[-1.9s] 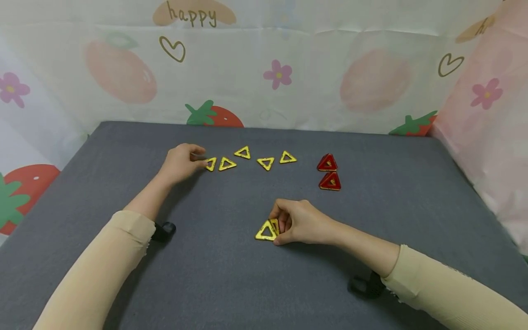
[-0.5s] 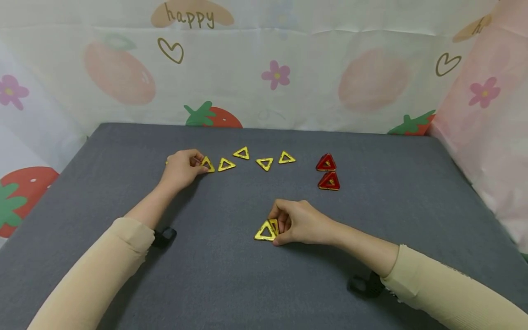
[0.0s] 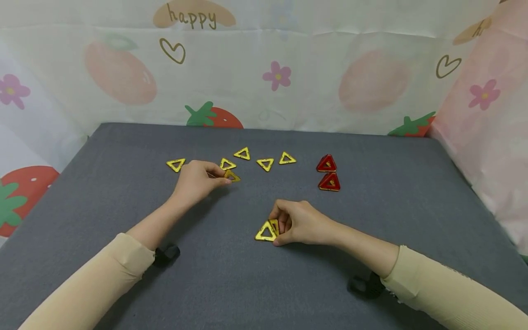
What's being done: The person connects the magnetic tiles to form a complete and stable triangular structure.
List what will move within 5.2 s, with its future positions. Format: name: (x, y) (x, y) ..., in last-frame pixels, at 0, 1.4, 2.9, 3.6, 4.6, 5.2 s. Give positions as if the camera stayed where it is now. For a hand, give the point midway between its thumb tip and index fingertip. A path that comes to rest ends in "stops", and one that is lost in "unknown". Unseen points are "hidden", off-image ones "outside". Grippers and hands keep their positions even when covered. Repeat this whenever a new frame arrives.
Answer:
yellow and red triangular magnetic tile: (231, 176) (253, 221) (258, 224) (260, 224) (264, 227) (264, 227)
left hand: (228, 177) (252, 216) (258, 221) (260, 222) (263, 225) (263, 226)

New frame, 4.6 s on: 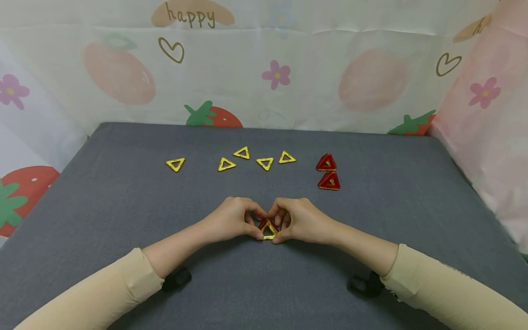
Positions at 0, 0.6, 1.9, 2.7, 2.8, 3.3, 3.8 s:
left hand: (263, 224) (263, 226) (255, 218) (259, 229) (259, 230) (258, 230) (224, 182)

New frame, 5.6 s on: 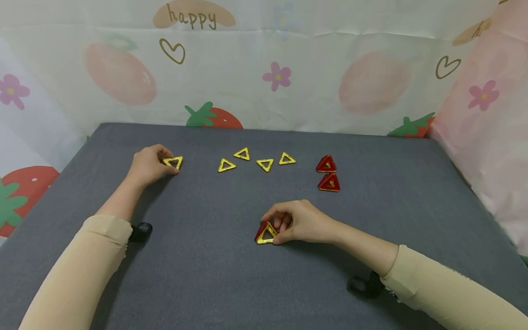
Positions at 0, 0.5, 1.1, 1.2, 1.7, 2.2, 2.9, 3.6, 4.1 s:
yellow and red triangular magnetic tile: (173, 163) (181, 163) (222, 173) (230, 180) (255, 213) (267, 233) stops
left hand: (178, 164) (185, 158) (220, 174) (227, 178) (251, 205) (265, 225) (269, 229) (261, 226) (261, 231)

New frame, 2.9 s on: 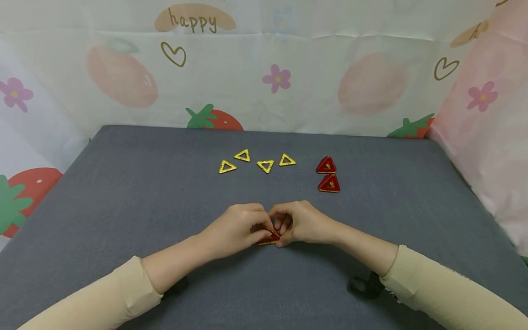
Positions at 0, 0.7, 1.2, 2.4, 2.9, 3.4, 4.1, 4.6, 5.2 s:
red and yellow magnetic tile assembly: (270, 237) (267, 234) (267, 235) (268, 231) (287, 213) (309, 207) (329, 203) stops
yellow and red triangular magnetic tile: (270, 237) (266, 236) (266, 237) (267, 233) (287, 214) (309, 208) (330, 204) stops
left hand: (269, 229) (261, 226) (261, 231) (263, 230) (280, 212) (298, 205) (315, 205) (317, 208) (313, 201)
right hand: (267, 231) (264, 227) (270, 234) (270, 231) (285, 213) (306, 206) (326, 203) stops

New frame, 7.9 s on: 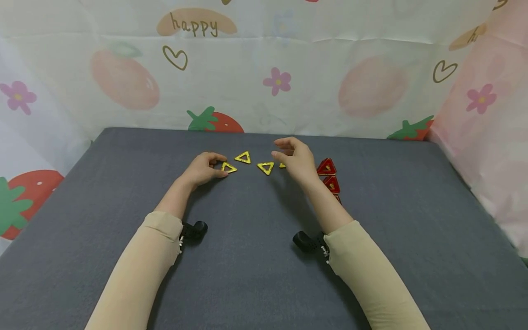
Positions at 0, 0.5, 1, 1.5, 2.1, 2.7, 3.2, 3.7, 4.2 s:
yellow triangular magnetic tile: (283, 165) (283, 165) (286, 162) (285, 161) (286, 160) (288, 154) (267, 154) (267, 198) (283, 223)
right hand: (270, 150) (278, 153) (280, 158) (279, 158) (281, 158) (281, 152) (264, 154) (263, 191) (278, 216)

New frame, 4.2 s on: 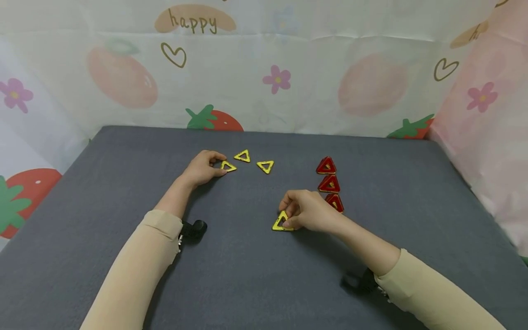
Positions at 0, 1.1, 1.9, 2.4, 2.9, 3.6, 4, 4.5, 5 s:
yellow triangular magnetic tile: (228, 167) (228, 167) (228, 166) (239, 180) (252, 202) (265, 222) stops
left hand: (226, 164) (226, 164) (227, 164) (237, 175) (250, 194) (261, 212) (263, 212) (264, 217) (266, 217)

